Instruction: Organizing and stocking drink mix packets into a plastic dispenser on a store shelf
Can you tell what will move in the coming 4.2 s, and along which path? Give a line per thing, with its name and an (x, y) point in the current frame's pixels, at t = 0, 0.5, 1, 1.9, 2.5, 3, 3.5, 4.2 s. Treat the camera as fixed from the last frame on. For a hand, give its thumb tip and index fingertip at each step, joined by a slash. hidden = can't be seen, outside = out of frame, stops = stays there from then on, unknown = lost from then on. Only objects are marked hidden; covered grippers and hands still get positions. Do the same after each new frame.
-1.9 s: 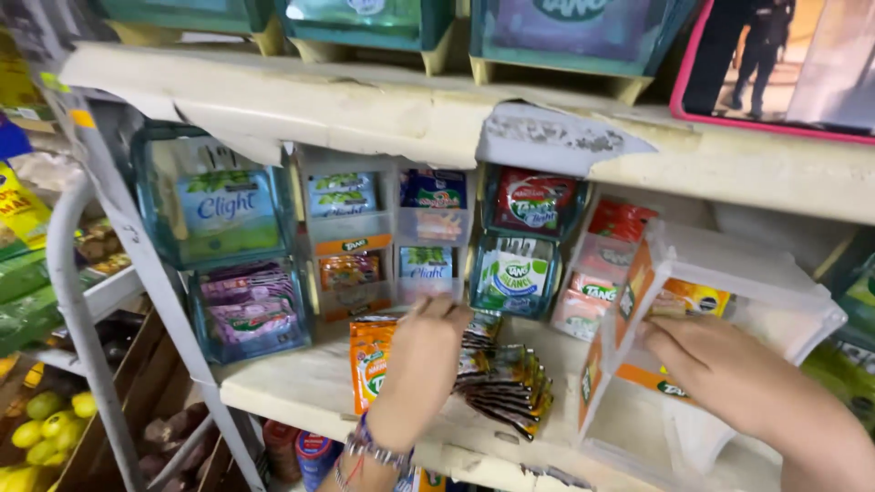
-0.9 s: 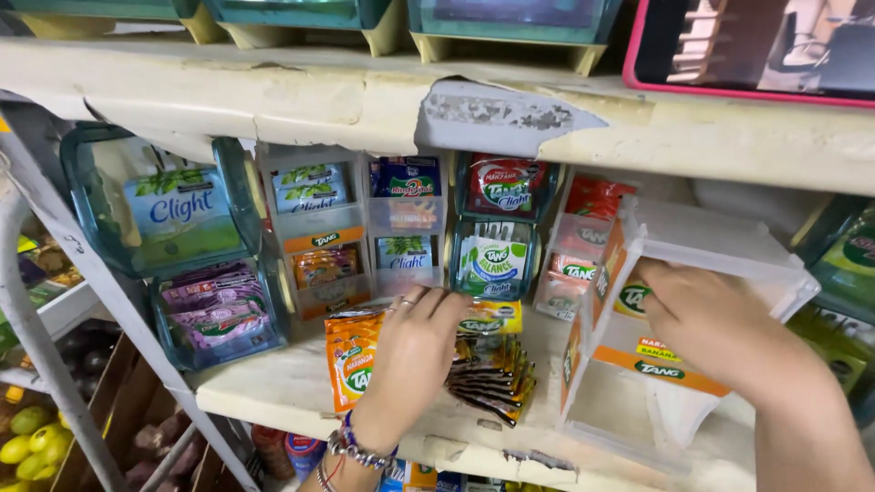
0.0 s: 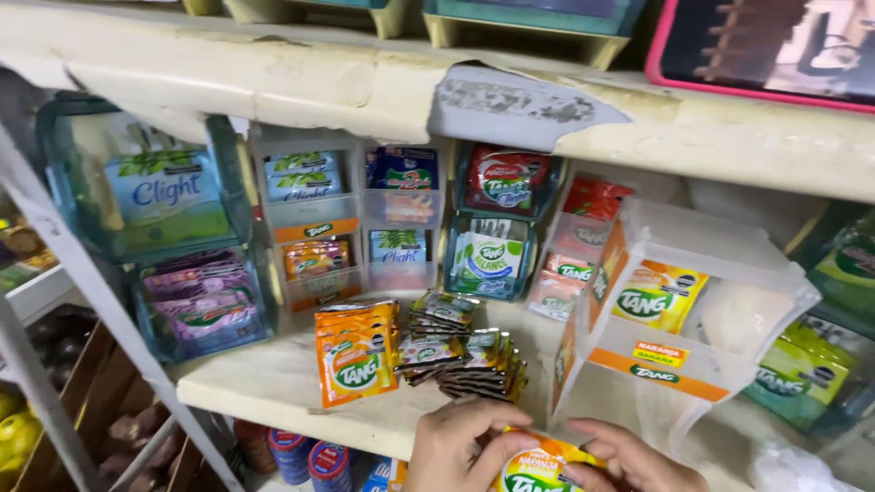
yellow-orange Tang packet: (543, 471) (566, 448) (589, 451) (659, 298) stops
yellow-orange Tang packet: (446, 307) (446, 307) (446, 307) (446, 307) (458, 315) (457, 330) (526, 431) (663, 317)
left hand: (533, 435)/(528, 417) (542, 453)/(511, 460) (532, 463)/(531, 432) (410, 375)/(411, 364) (437, 333)/(441, 322) (427, 326)/(456, 302) (462, 444)/(435, 387) (376, 437)/(382, 421)
right hand: (576, 469)/(578, 421) (610, 465)/(630, 423) (649, 490)/(654, 457) (652, 316)/(644, 287) unknown

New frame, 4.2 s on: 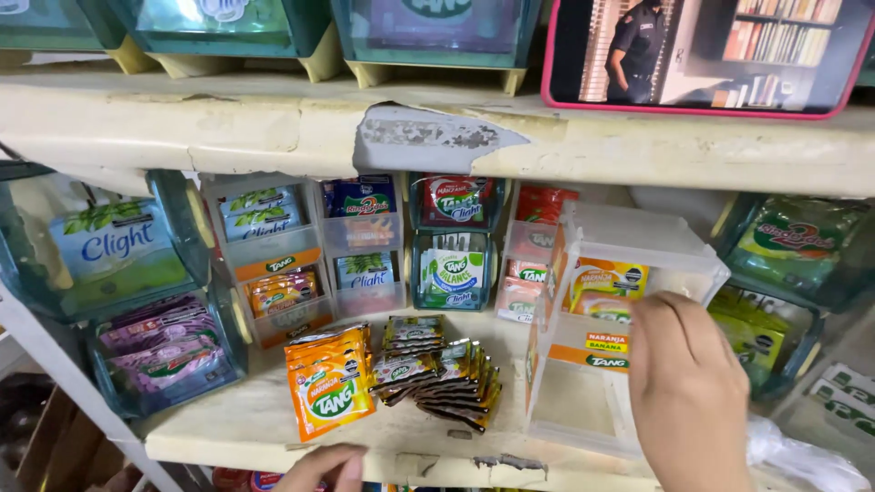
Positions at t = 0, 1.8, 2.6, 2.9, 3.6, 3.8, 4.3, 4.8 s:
yellow-orange Tang packet: (607, 309) (592, 292) (592, 292) (592, 292) hidden hidden hidden hidden
yellow-orange Tang packet: (414, 331) (445, 348) (702, 389) (593, 304) (612, 287) (607, 287) (603, 294) (603, 294)
yellow-orange Tang packet: hidden hidden (408, 330) (408, 330) (430, 333) (431, 327) (430, 336) (461, 382)
left hand: (362, 463)/(368, 446) (431, 334)/(432, 326) outside/(425, 490) (400, 446)/(403, 447) (406, 334)/(409, 334) (409, 313)/(396, 327) (426, 344)/(415, 352) (422, 387)/(461, 358)
right hand: (641, 318)/(639, 306) (605, 486)/(596, 464) (705, 408)/(728, 395) (614, 310)/(618, 307) (586, 316)/(620, 356) (584, 322)/(591, 326) unknown

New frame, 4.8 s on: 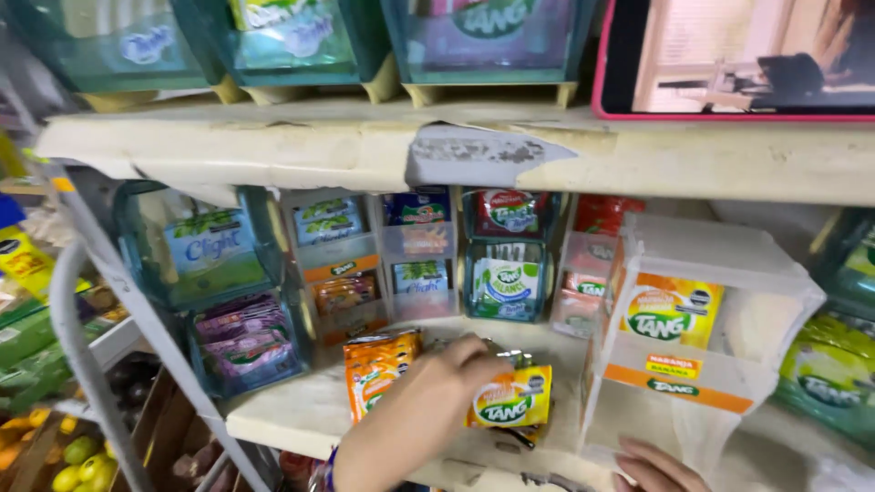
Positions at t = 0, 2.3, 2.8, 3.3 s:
yellow-orange Tang packet: (509, 398) (653, 302) stops
yellow-orange Tang packet: hidden (500, 416) (745, 358) (656, 326)
left hand: (469, 399)/(510, 374) (479, 387)/(476, 368) unknown
right hand: (608, 486)/(626, 432) (592, 468)/(587, 436) (750, 362)/(761, 363) (682, 316)/(681, 310)

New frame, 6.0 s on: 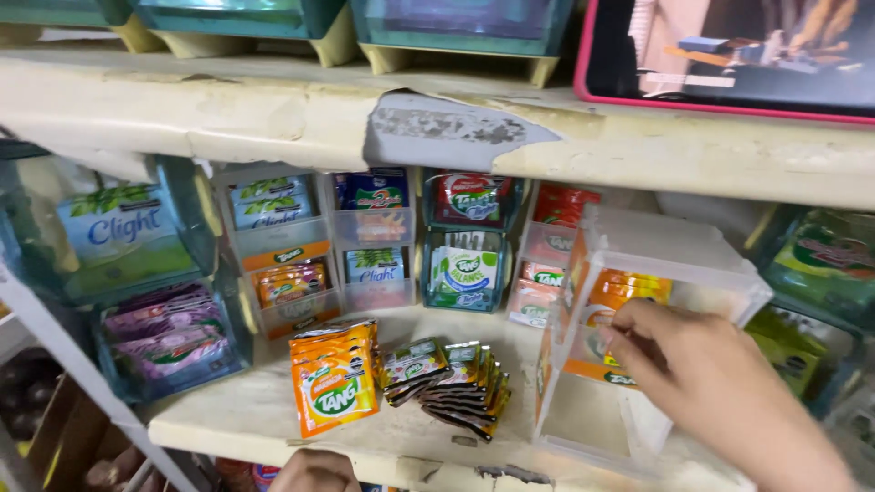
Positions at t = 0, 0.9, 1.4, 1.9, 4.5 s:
yellow-orange Tang packet: (615, 325) (633, 304) (636, 306) (636, 306) hidden
yellow-orange Tang packet: (414, 362) (413, 371) (425, 367) (572, 442) (631, 307)
left hand: (361, 472)/(359, 489) (388, 398)/(393, 393) (397, 367)/(405, 352) outside/(443, 470) outside
right hand: (611, 342)/(619, 341) (609, 342)/(630, 367) (664, 434)/(651, 406) (590, 476)/(586, 441) outside

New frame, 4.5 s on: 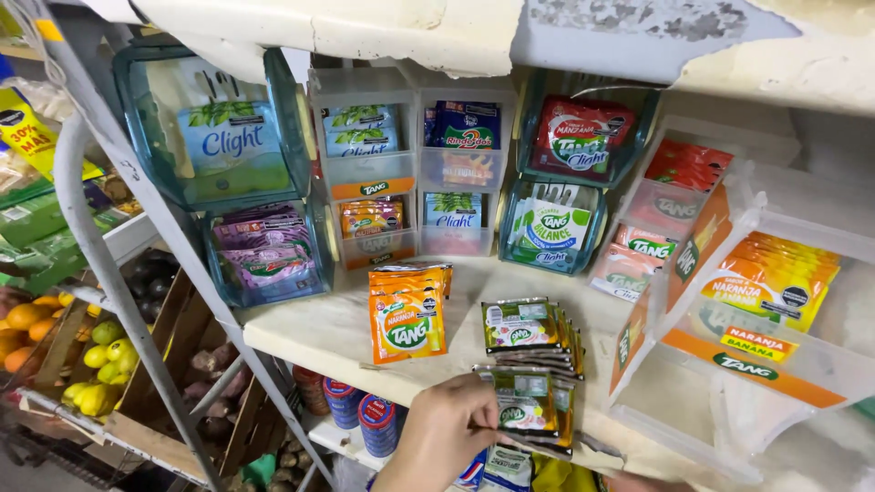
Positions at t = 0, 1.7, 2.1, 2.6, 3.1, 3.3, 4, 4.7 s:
yellow-orange Tang packet: (520, 403) (802, 306) (763, 314) (762, 329) (760, 335) (755, 317) hidden hidden
yellow-orange Tang packet: (540, 426) (540, 426) (540, 426) (540, 426) (512, 374) (633, 399) outside (839, 285)
right hand: outside/(584, 462) outside (783, 319)/(783, 301) (709, 355)/(727, 352) (721, 366)/(715, 352) (738, 355)/(744, 306) outside (715, 436)/(833, 433)

